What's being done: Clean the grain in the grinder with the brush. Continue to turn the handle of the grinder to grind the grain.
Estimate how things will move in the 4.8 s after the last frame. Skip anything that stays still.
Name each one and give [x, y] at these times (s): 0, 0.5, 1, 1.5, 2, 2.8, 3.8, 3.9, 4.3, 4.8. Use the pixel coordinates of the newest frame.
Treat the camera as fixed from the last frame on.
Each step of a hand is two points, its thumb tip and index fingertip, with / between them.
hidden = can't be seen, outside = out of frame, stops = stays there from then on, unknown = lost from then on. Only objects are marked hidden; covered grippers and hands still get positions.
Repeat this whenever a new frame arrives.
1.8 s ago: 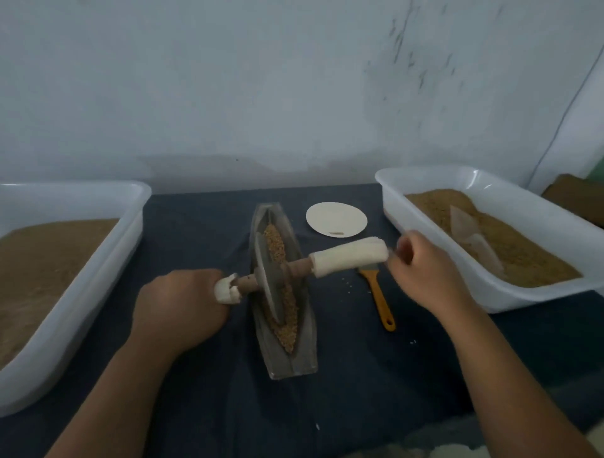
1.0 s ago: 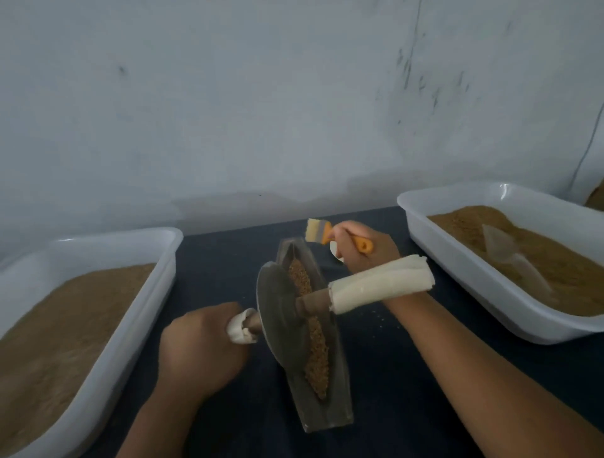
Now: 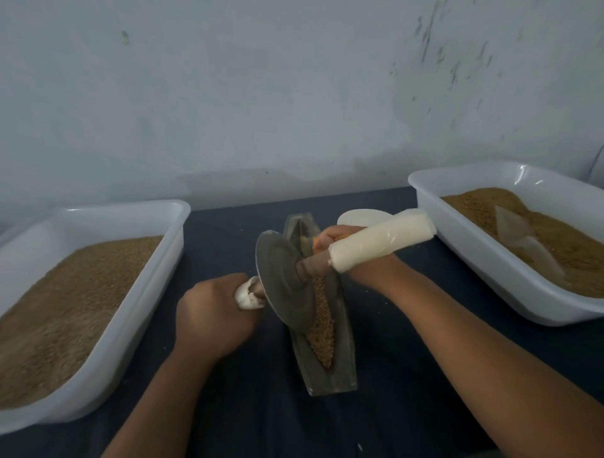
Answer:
metal grinding wheel with wrapped wooden handles: [287, 280] [288, 257] [289, 257] [289, 258] [286, 254] [298, 269] [304, 251] [307, 257] [311, 256] [310, 270]
orange-handled brush: [316, 245] [372, 299] [338, 297] [331, 289] [364, 284] [425, 287] [435, 327] stops
left hand: [255, 301]/[244, 312] [263, 286]/[253, 298] [262, 284]/[249, 299] [262, 283]/[248, 298] [259, 282]/[246, 298] [263, 291]/[250, 305] [264, 266]/[255, 270] [263, 273]/[255, 276] [264, 268]/[255, 270] [262, 294]/[253, 291]
right hand: [314, 262]/[315, 253] [364, 251]/[368, 287] [326, 255]/[341, 290] [326, 249]/[337, 281] [374, 240]/[368, 274] [448, 308]/[410, 284] [359, 245]/[364, 246] [358, 250]/[366, 251] [353, 252]/[369, 258] [358, 264]/[374, 266]

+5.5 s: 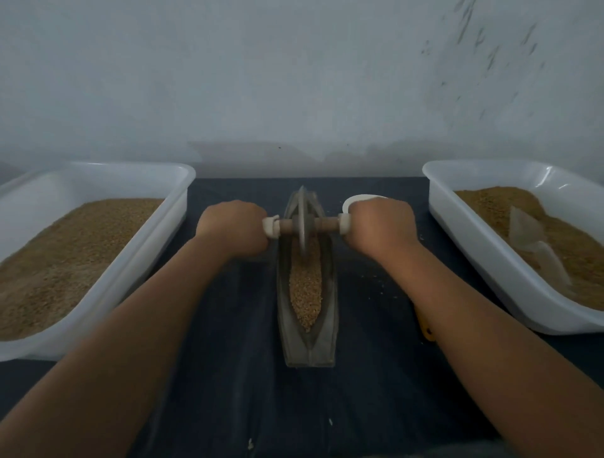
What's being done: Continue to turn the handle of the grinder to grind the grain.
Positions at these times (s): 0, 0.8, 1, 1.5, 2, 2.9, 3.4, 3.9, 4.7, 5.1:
metal grinding wheel with wrapped wooden handles: [303, 225] [313, 249] [312, 262] [310, 271] [312, 262] [303, 229] [308, 260] [307, 273] [308, 233] [309, 271]
left hand: [267, 233]/[254, 237] [259, 258]/[252, 256] [256, 271]/[248, 268] [253, 280]/[240, 278] [256, 267]/[247, 267] [264, 235]/[250, 241] [255, 268]/[243, 267] [251, 284]/[237, 280] [265, 238]/[252, 241] [249, 285]/[237, 279]
right hand: [355, 223]/[362, 228] [356, 256]/[373, 261] [360, 269]/[380, 272] [362, 275]/[383, 278] [357, 267]/[380, 275] [351, 224]/[362, 232] [358, 263]/[376, 266] [367, 281]/[382, 281] [352, 228]/[367, 239] [361, 271]/[382, 277]

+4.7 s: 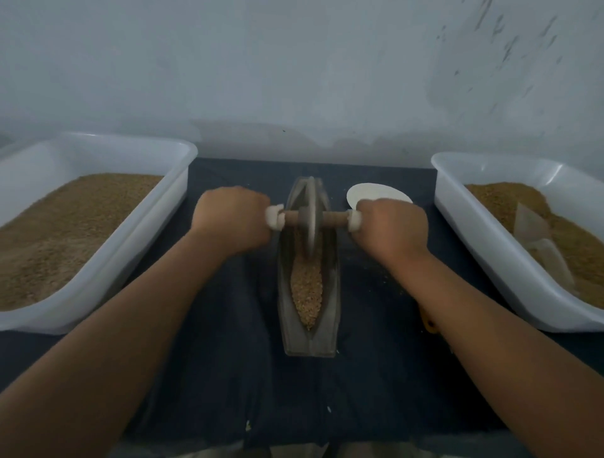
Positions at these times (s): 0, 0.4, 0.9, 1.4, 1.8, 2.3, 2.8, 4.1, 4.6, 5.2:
metal grinding wheel with wrapped wooden handles: [312, 218] [312, 257] [316, 244] [308, 223] [317, 240] [315, 261] [306, 250] [316, 262] [309, 241] [315, 234]
left hand: [268, 222]/[254, 223] [250, 268]/[238, 261] [262, 244]/[251, 242] [261, 233]/[251, 233] [262, 244]/[249, 241] [253, 262]/[242, 259] [257, 259]/[245, 257] [250, 267]/[241, 258] [258, 247]/[246, 243] [262, 233]/[253, 232]
right hand: [357, 216]/[373, 228] [365, 260]/[386, 267] [363, 252]/[384, 260] [355, 215]/[372, 225] [363, 249]/[381, 253] [365, 269]/[386, 274] [366, 253]/[384, 258] [366, 273]/[389, 277] [359, 245]/[380, 254] [358, 241]/[378, 252]

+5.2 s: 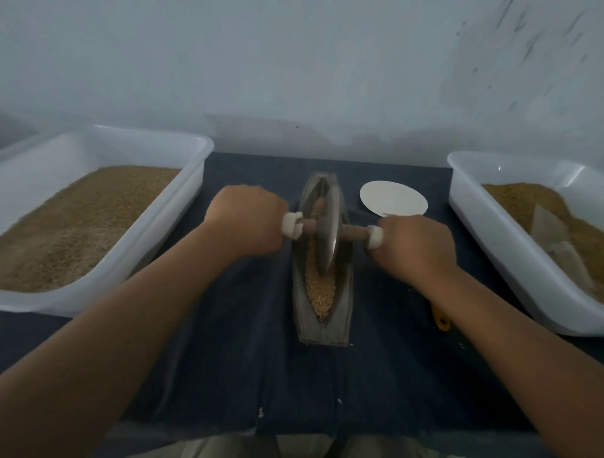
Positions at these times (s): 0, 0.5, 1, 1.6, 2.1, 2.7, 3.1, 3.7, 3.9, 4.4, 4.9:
metal grinding wheel with wrapped wooden handles: [328, 229] [328, 210] [328, 212] [329, 213] [327, 245] [324, 242] [326, 244] [326, 237] [326, 251] [332, 256] [323, 231]
left hand: [276, 227]/[267, 226] [281, 210]/[271, 209] [281, 213]/[270, 211] [281, 214]/[272, 211] [264, 250]/[256, 243] [262, 248]/[254, 244] [269, 244]/[260, 239] [271, 237]/[263, 233] [262, 256]/[253, 249] [265, 257]/[261, 247] [274, 230]/[260, 231]
right hand: [371, 238]/[391, 250] [371, 214]/[383, 224] [372, 218]/[387, 227] [371, 215]/[386, 228] [377, 248]/[399, 256] [376, 242]/[397, 252] [378, 247]/[399, 257] [376, 243]/[397, 252] [378, 256]/[401, 264] [383, 269]/[407, 275] [379, 234]/[395, 242]

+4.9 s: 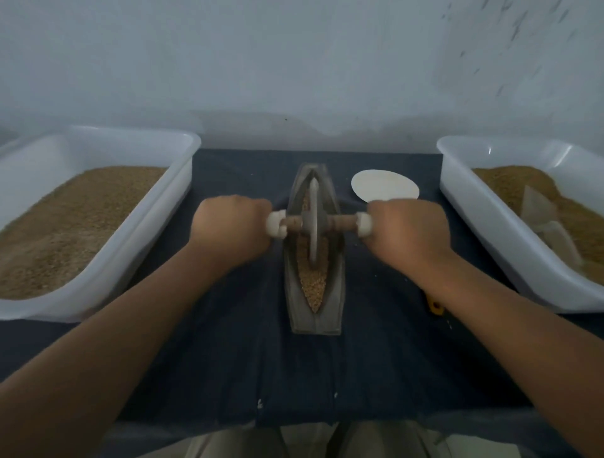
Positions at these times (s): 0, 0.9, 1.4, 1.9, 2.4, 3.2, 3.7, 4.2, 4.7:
metal grinding wheel with wrapped wooden handles: [314, 223] [316, 212] [318, 236] [322, 247] [318, 229] [316, 236] [315, 242] [321, 237] [319, 208]
left hand: [266, 225]/[251, 226] [272, 217]/[258, 214] [259, 245]/[249, 240] [254, 250]/[248, 242] [267, 232]/[254, 229] [262, 242]/[248, 240] [260, 250]/[245, 248] [262, 245]/[250, 239] [272, 210]/[259, 208]
right hand: [370, 223]/[387, 230] [364, 205]/[382, 219] [368, 237]/[392, 244] [373, 252]/[399, 259] [367, 232]/[389, 241] [369, 235]/[392, 245] [371, 239]/[396, 247] [370, 234]/[395, 244] [365, 211]/[383, 222]

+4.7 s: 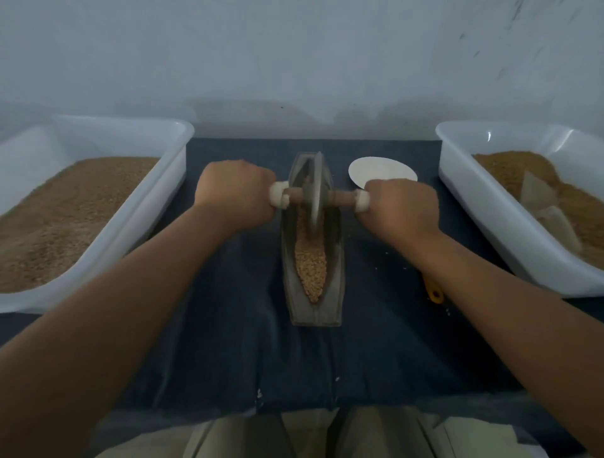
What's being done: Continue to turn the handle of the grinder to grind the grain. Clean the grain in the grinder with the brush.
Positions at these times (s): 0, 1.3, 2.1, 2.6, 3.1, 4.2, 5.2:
metal grinding wheel with wrapped wooden handles: [316, 196] [317, 231] [301, 224] [294, 222] [288, 212] [270, 191] [275, 190]
orange-handled brush: [429, 281] [429, 281] [429, 281] [421, 244] [390, 214] [343, 168] [337, 220]
left hand: [268, 200]/[255, 198] [259, 237]/[244, 232] [263, 239]/[245, 243] [260, 232]/[242, 250] [257, 230]/[241, 245] [251, 230]/[248, 228] [253, 224]/[248, 228]
right hand: [363, 199]/[381, 210] [370, 236]/[392, 240] [353, 228]/[352, 207] [404, 266]/[419, 245] [382, 240]/[385, 230] [351, 154]/[361, 172] [360, 155]/[360, 207]

